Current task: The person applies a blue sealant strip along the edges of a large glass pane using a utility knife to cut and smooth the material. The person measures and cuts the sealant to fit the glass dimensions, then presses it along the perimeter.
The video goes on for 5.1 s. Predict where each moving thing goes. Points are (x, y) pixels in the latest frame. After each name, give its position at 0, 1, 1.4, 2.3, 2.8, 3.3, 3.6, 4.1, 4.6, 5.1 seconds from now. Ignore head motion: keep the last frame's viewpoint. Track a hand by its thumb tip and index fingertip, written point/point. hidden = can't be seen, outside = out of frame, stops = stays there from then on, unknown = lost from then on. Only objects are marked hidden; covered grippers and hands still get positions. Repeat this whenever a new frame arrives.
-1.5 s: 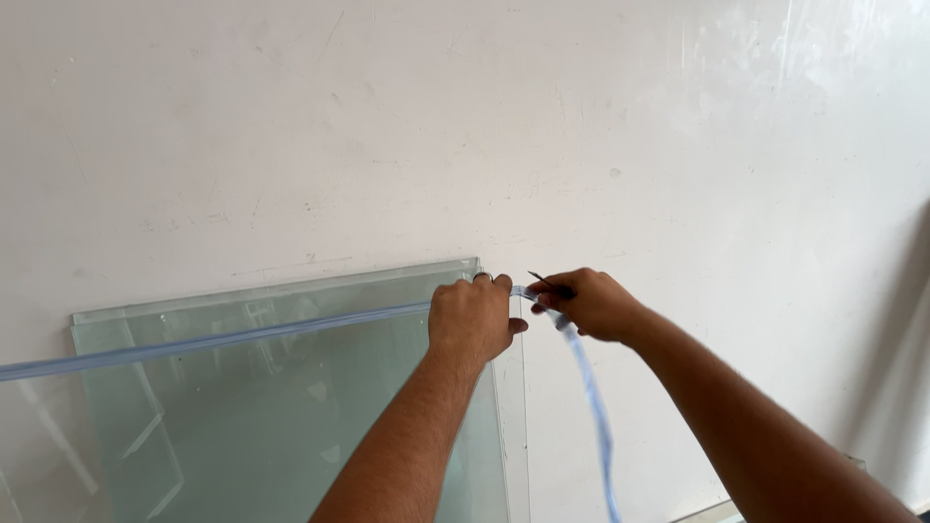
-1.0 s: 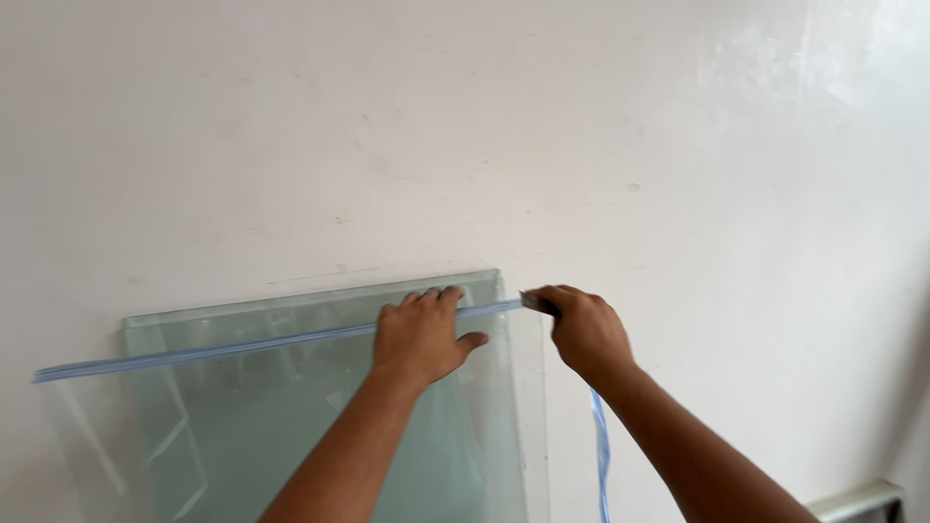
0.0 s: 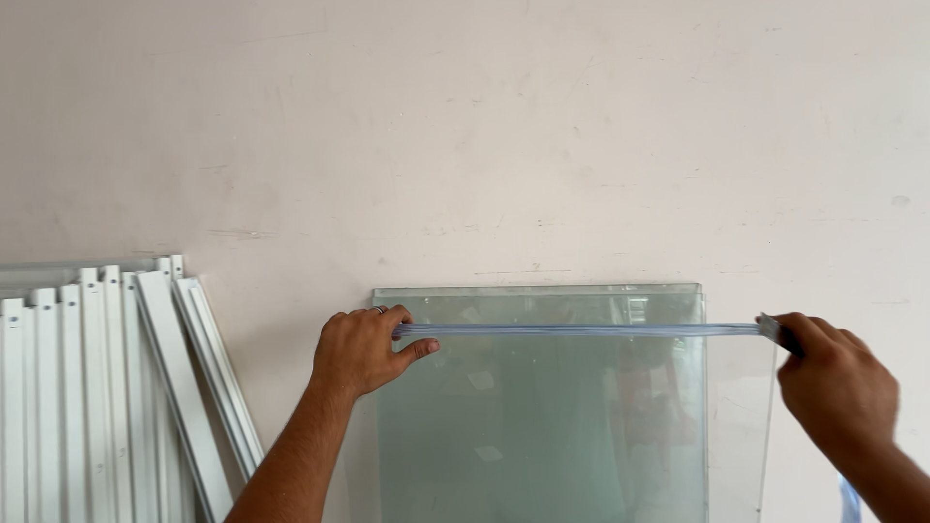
large clear glass pane: (552, 431) (520, 430) (500, 395) (515, 386) stops
translucent blue sealant strip: (748, 330) (770, 323) (781, 334) stops
dark flat knife blade: (780, 334) (801, 314) (798, 334) (859, 301) (793, 313) (764, 309) (767, 308) stops
left hand: (438, 353)/(401, 335) (631, 318)/(612, 312) (787, 369)/(744, 328) (769, 328)/(757, 322) (771, 328)/(763, 319) (771, 326)/(763, 319) (770, 325)/(763, 321) (769, 319)/(760, 322) (777, 325)/(765, 323) (777, 325)/(764, 320)
right hand: (802, 344)/(783, 329) (803, 324)/(776, 320) (827, 349)/(788, 334) (869, 329)/(867, 333) (836, 325)/(817, 319) (763, 318)/(828, 336) (817, 327)/(831, 338) (784, 311)/(809, 337) (806, 317)/(805, 336) (788, 320)/(803, 336)

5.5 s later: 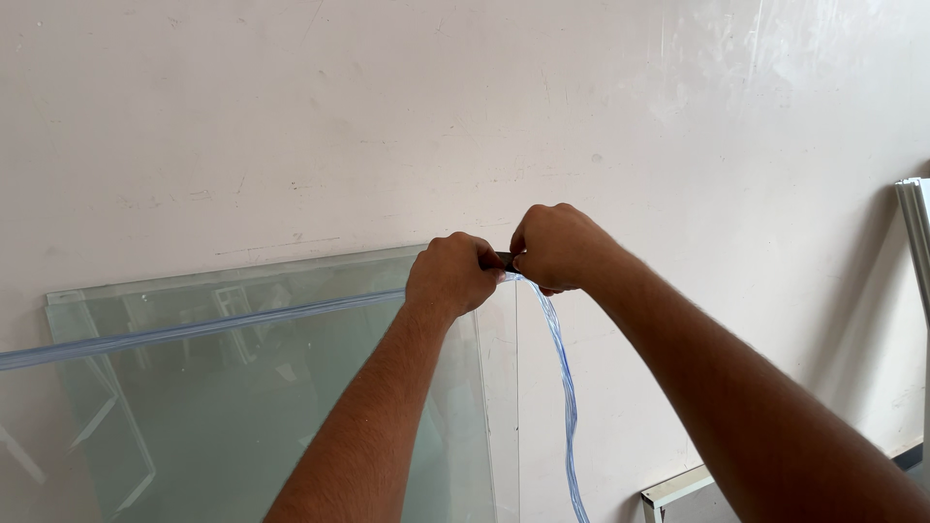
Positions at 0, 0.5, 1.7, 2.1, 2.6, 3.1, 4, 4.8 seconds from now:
large clear glass pane: (247, 418) (251, 419) (268, 491) (205, 466) (204, 452) (207, 443) (213, 433) (219, 436)
translucent blue sealant strip: (511, 278) (507, 279) (520, 284) (480, 292) (487, 285) (496, 287) (462, 286) (494, 289)
dark flat knife blade: (506, 261) (500, 259) (48, 364) (508, 250) (500, 253) (491, 298) (480, 273) (479, 271)
left hand: (502, 276)/(497, 275) (502, 276)/(499, 270) (507, 287)/(501, 285) (471, 299)/(460, 297) (470, 295)/(463, 292) (473, 293)/(466, 286) (476, 291)/(469, 290) (480, 286)/(472, 285)
right hand: (524, 262)/(528, 275) (518, 265)/(513, 270) (151, 355)/(137, 338) (503, 285)/(507, 293) (514, 276)/(519, 272) (503, 328)/(507, 315) (492, 297)/(495, 296) (511, 280)/(518, 299)

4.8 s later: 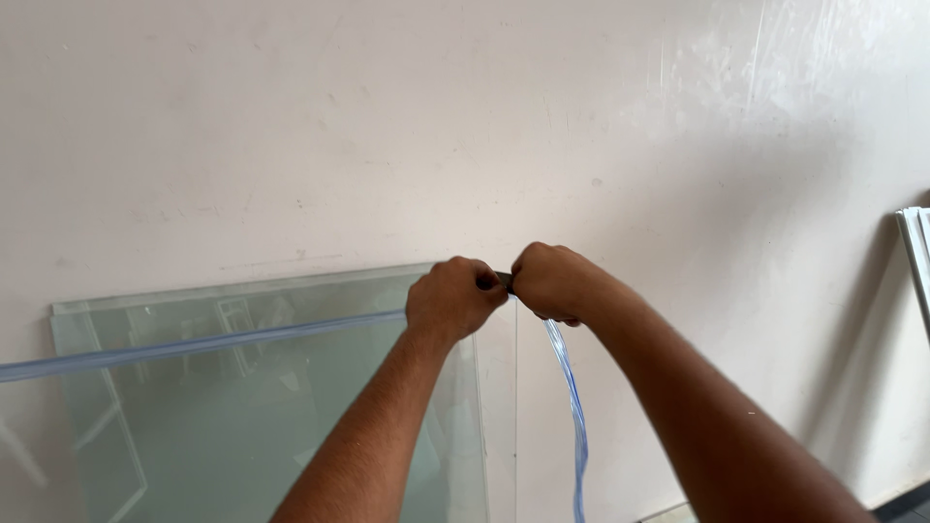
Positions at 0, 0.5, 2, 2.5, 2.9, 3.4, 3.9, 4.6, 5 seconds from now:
large clear glass pane: (254, 433) (249, 428) (250, 429) (242, 423) (258, 416) (256, 410) (258, 415) (249, 435) (254, 444)
dark flat knife blade: (504, 280) (516, 284) (510, 252) (535, 262) (513, 278) (519, 272) (556, 281) (522, 281) (523, 282)
left hand: (503, 294)/(494, 293) (499, 295)/(489, 296) (498, 288)/(489, 293) (492, 303)/(490, 291) (498, 315)/(486, 295) (496, 340)/(488, 284) (494, 338)/(480, 283) (484, 337)/(470, 298) (490, 338)/(468, 304)
right hand: (535, 290)/(542, 307) (539, 290)/(553, 311) (535, 268)/(528, 273) (535, 286)/(538, 288) (526, 300)/(528, 300) (536, 291)/(535, 287) (547, 298)/(533, 294) (514, 304)/(498, 303) (518, 305)/(503, 309)

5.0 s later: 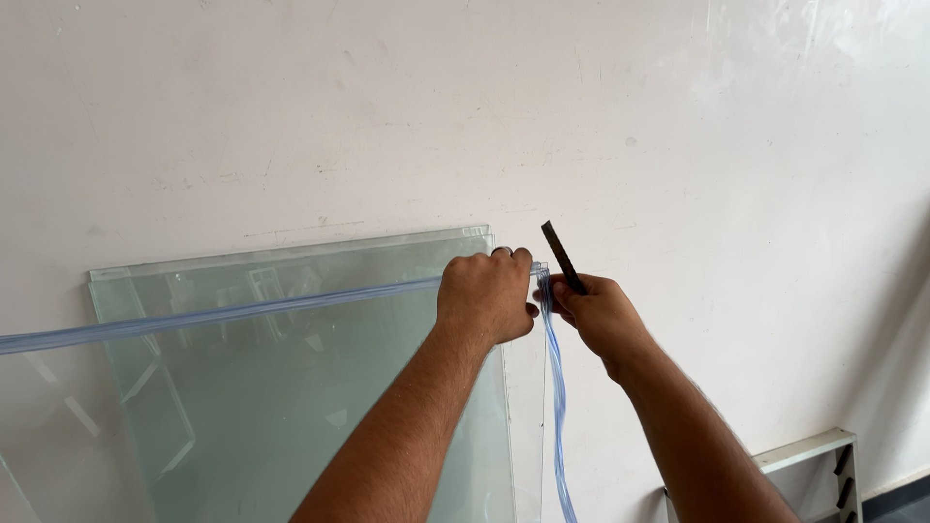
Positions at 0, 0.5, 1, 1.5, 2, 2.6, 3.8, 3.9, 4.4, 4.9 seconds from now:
large clear glass pane: (283, 417) (275, 418) (292, 410) (292, 410) (290, 416) (292, 476) (268, 475) (271, 471) (287, 483) (328, 463)
translucent blue sealant strip: (542, 270) (540, 269) (543, 269) (541, 262) (540, 261) (531, 263) (514, 285) (517, 283) (540, 294) (567, 326)
dark flat knife blade: (562, 259) (562, 264) (573, 287) (564, 299) (561, 314) (550, 324) (529, 325) (531, 326) (565, 285) hidden
left hand: (525, 318)/(502, 281) (519, 311)/(503, 280) (529, 316)/(504, 276) (530, 312)/(505, 270) (529, 309)/(504, 272) (514, 311)/(499, 271) (169, 374)/(117, 357) (165, 373)/(109, 358) (186, 347)/(155, 336) (187, 356)/(143, 350)
right hand: (556, 284)/(540, 288) (552, 291)/(534, 295) (565, 312)/(545, 306) (555, 321)/(535, 323) (553, 333)/(529, 331) (540, 346)/(518, 346) (511, 351)/(507, 357) (513, 353)/(509, 359) (542, 306)/(536, 313) (562, 247)/(552, 259)

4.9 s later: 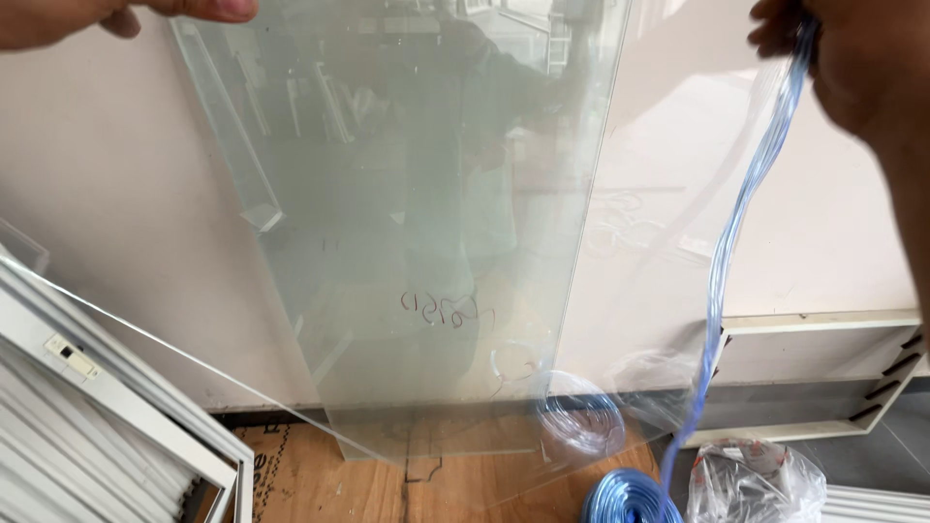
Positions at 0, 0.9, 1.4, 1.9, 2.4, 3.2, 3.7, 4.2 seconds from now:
large clear glass pane: (421, 218) (402, 358) (164, 463) outside outside outside outside outside
translucent blue sealant strip: (792, 80) (861, 129) (663, 132) (253, 330) hidden hidden hidden hidden
left hand: (266, 42)/(219, 33) (101, 298)/outside outside unknown

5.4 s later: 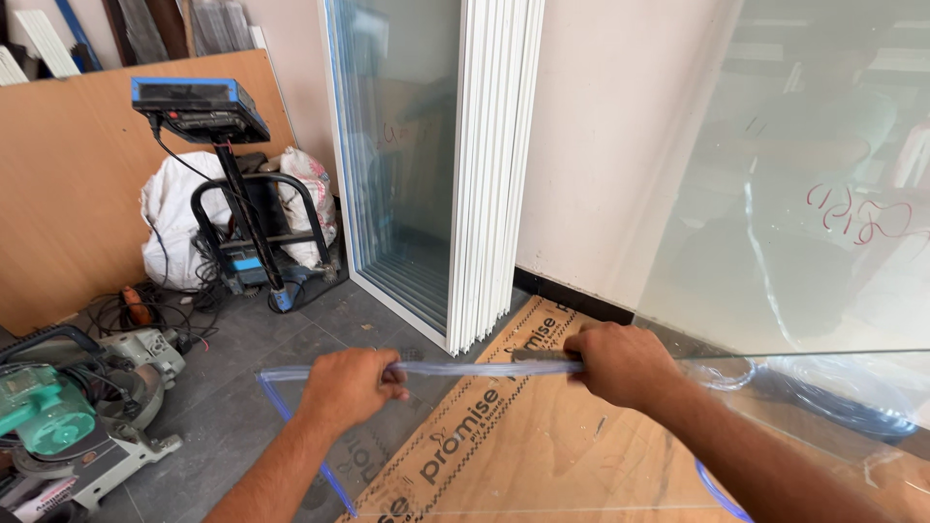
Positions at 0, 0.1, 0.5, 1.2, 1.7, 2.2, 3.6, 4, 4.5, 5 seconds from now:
large clear glass pane: (625, 443) (627, 443) (571, 447) (576, 424) (580, 447) (594, 460) (603, 456) (592, 464) (590, 450) (595, 462)
translucent blue sealant strip: (421, 369) (423, 370) (369, 368) (374, 345) (389, 355) (406, 365) (442, 375) (440, 379) (462, 364) (455, 362)
dark flat knife blade: (545, 354) (541, 353) (474, 357) (485, 318) (556, 391) (631, 319) hidden hidden (619, 341) (651, 311)
left hand: (405, 394)/(396, 380) (402, 393)/(393, 381) (341, 394)/(329, 379) (353, 380)/(349, 334) (369, 381)/(359, 342) (392, 411)/(381, 345) (417, 406)/(414, 382) (410, 402)/(406, 392) (436, 390)/(434, 353) (431, 399)/(428, 358)
right hand: (568, 381)/(576, 364) (569, 372)/(578, 365) (504, 378)/(512, 369) (496, 340)/(509, 356) (573, 412)/(585, 439) (623, 322)/(627, 330) (643, 392)/(648, 379) (644, 419)/(657, 418) (634, 379)/(649, 384) (645, 340)/(669, 362)

